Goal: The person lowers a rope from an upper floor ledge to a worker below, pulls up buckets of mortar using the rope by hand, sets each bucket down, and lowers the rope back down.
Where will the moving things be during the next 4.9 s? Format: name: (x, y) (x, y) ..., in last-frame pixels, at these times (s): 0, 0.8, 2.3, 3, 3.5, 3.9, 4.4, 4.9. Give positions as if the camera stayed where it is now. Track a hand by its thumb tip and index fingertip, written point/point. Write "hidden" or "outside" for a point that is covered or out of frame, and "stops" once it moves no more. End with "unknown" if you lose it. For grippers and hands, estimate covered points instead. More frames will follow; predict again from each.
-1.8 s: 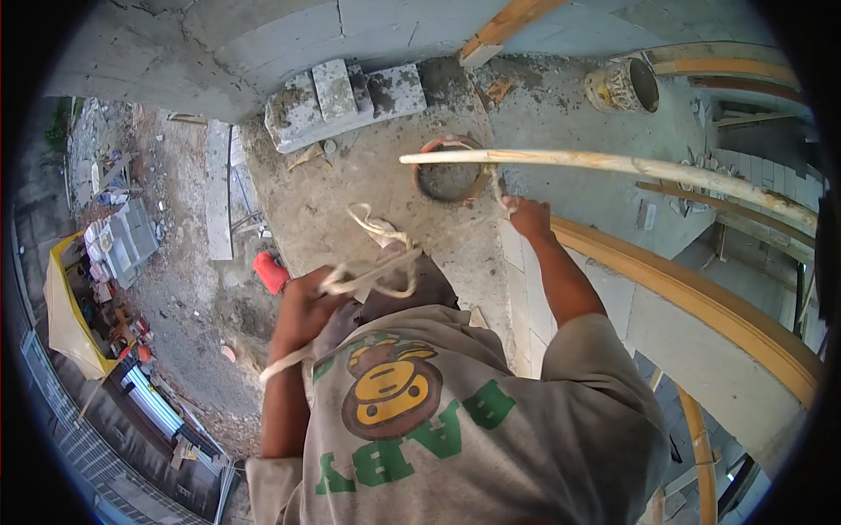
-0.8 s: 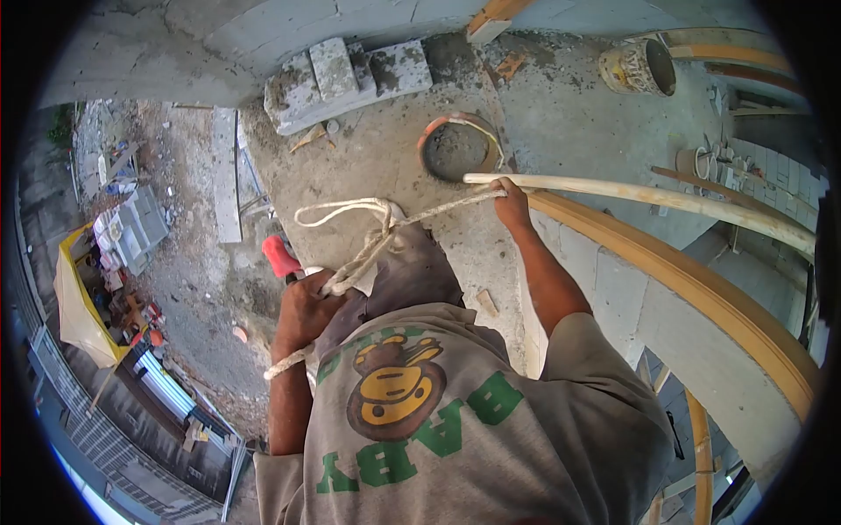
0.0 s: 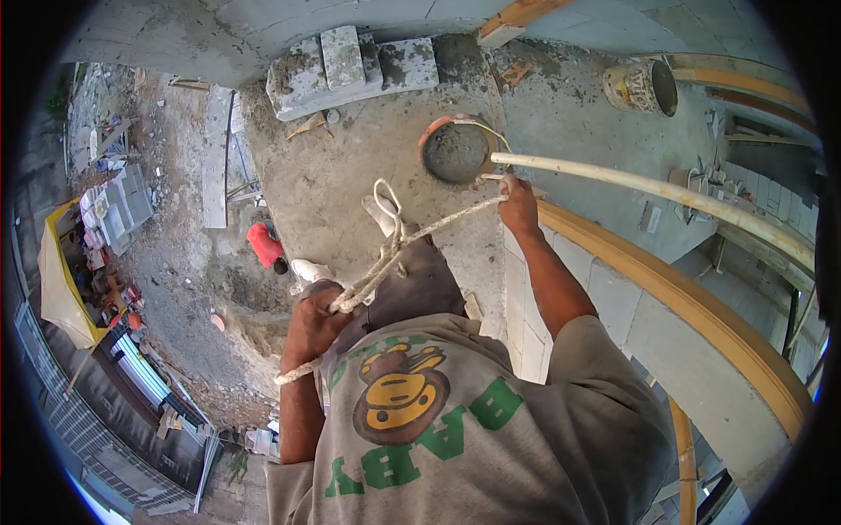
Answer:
white rope with hook: (389, 252) (264, 327) (291, 315) (303, 364) (306, 390) (318, 375) stops
left hand: (350, 314)/(345, 305) (261, 375)/(259, 369) (261, 298)/(264, 293) (300, 259)/(311, 263) (264, 248)/(267, 241) (289, 268)/(297, 256) (297, 280)/(303, 269) (293, 274)/(299, 263)
right hand: (503, 193)/(501, 185) (270, 248)/(272, 242) (269, 294)/(273, 291) (298, 380)/(297, 391) (294, 344)/(294, 340) (281, 301)/(278, 302) (277, 307)/(271, 303) (281, 308)/(276, 307)

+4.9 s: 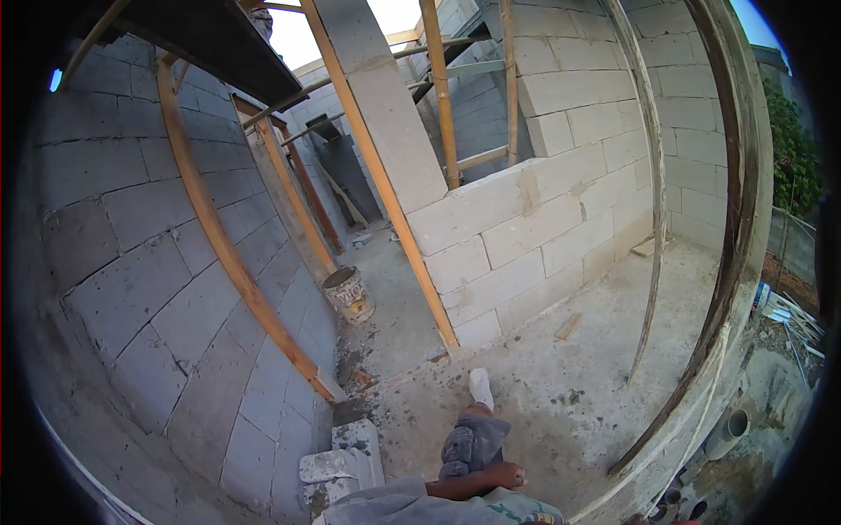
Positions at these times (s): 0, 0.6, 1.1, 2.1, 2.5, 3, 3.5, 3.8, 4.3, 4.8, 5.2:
white rope with hook: (707, 400) (694, 433) (707, 431) (697, 429) (682, 429) stops
right hand: (638, 503)/(640, 511) outside outside outside outside stops

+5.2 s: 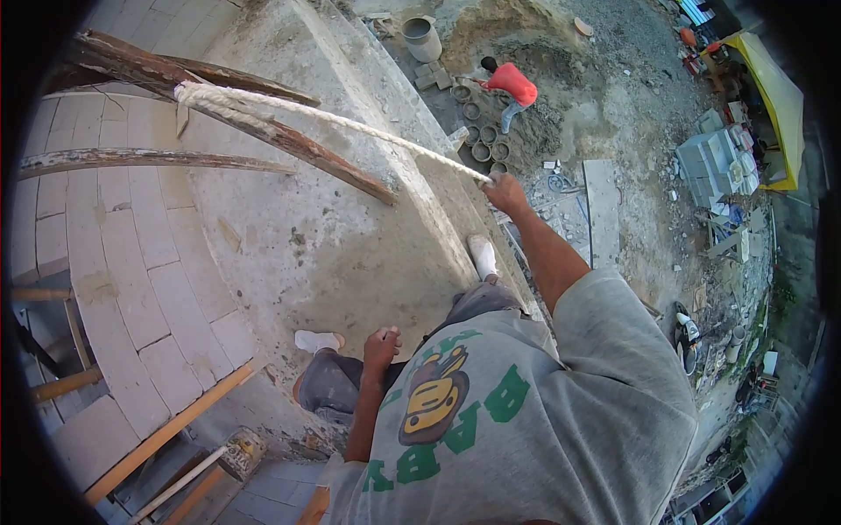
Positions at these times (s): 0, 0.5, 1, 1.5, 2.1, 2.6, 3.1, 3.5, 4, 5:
white rope with hook: (355, 126) (368, 104) (359, 121) (359, 121) (358, 128) (356, 136) (359, 147) (363, 156) (409, 188) (487, 203)
left hand: (394, 329)/(398, 337) (394, 328)/(398, 335) (393, 325)/(397, 331) (390, 320)/(396, 326) (389, 316)/(394, 322) (389, 316)/(393, 323) (390, 316)/(394, 324) (397, 314)/(399, 323) (450, 264)/(443, 267) (450, 188)/(465, 204)
right hand: (485, 185)/(490, 183) (498, 163)/(505, 163) (486, 184)/(494, 183) (488, 191)/(494, 187) (488, 199)/(492, 195) (483, 200)/(486, 197) (476, 199)/(480, 197) (478, 198)/(482, 197) (484, 194)/(486, 191) (495, 209)/(506, 194)

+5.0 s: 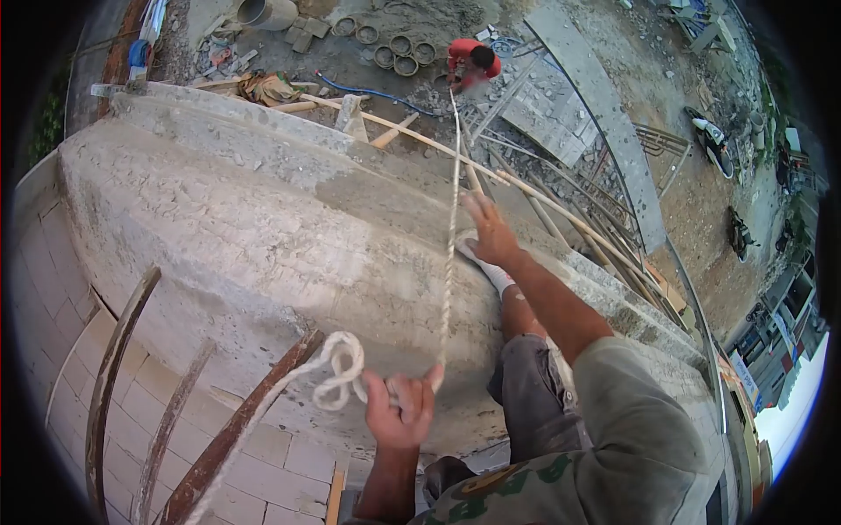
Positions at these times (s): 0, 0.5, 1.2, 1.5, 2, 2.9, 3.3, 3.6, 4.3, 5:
white rope with hook: (443, 341) (426, 285) (409, 342) (404, 363) hidden hidden outside outside outside (405, 482)
dark mortar bucket: (447, 89) (457, 82) (405, 140) (380, 172) (376, 433) outside outside outside outside outside
left hand: (360, 372)/(402, 405) (439, 230)/(428, 209) unknown
right hand: (463, 234)/(466, 197) (377, 376)/(385, 361) unknown

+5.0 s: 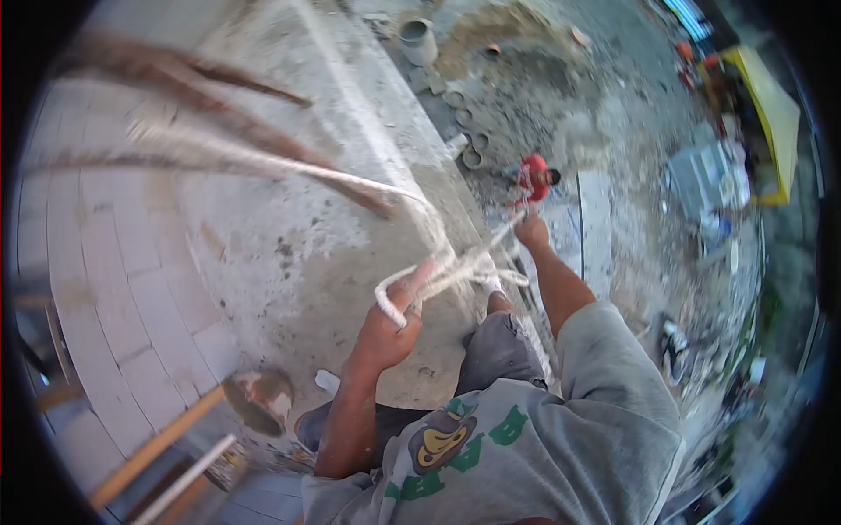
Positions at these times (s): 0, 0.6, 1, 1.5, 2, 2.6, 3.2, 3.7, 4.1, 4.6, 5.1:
white rope with hook: (440, 269) (477, 183) (470, 196) (464, 197) (468, 202) (465, 215) (494, 212) (472, 237) (510, 202) (427, 246) (437, 261)
dark mortar bucket: hidden hidden hidden hidden hidden hidden (526, 165) (526, 165) (533, 170) (493, 192) (485, 200)
left hand: (425, 306)/(437, 261) (502, 205)/(507, 219) (492, 206)/(490, 220) (482, 204)/(480, 217) (486, 206)/(485, 219) (474, 208)/(480, 226) (490, 203)/(490, 208) (412, 237)/(423, 236) (503, 202)/(501, 213) (439, 254)/(446, 278) (443, 263)/(450, 267)
right hand: (518, 218)/(534, 206) (540, 280)/(545, 280) (531, 292)/(532, 296) (517, 283)/(519, 284) (518, 272)/(521, 274) (483, 220)/(492, 209) (476, 232)/(480, 219) (500, 181)/(486, 194) (493, 254)/(482, 237) (461, 221)/(463, 220) (499, 205)/(489, 222)

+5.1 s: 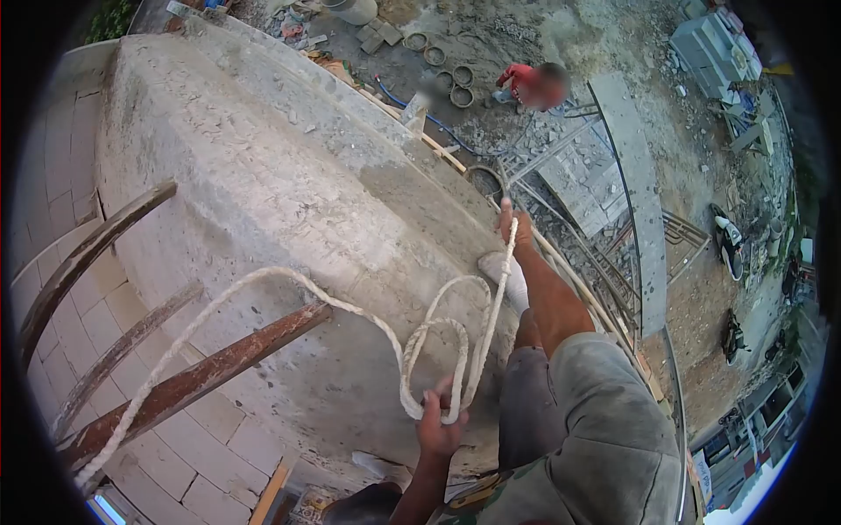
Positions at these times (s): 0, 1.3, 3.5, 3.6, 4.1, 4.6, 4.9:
white rope with hook: (427, 354) hidden hidden outside outside outside outside
dark mortar bucket: (484, 186) outside hidden hidden hidden outside outside
right hand: (507, 199)/(500, 226) outside unknown

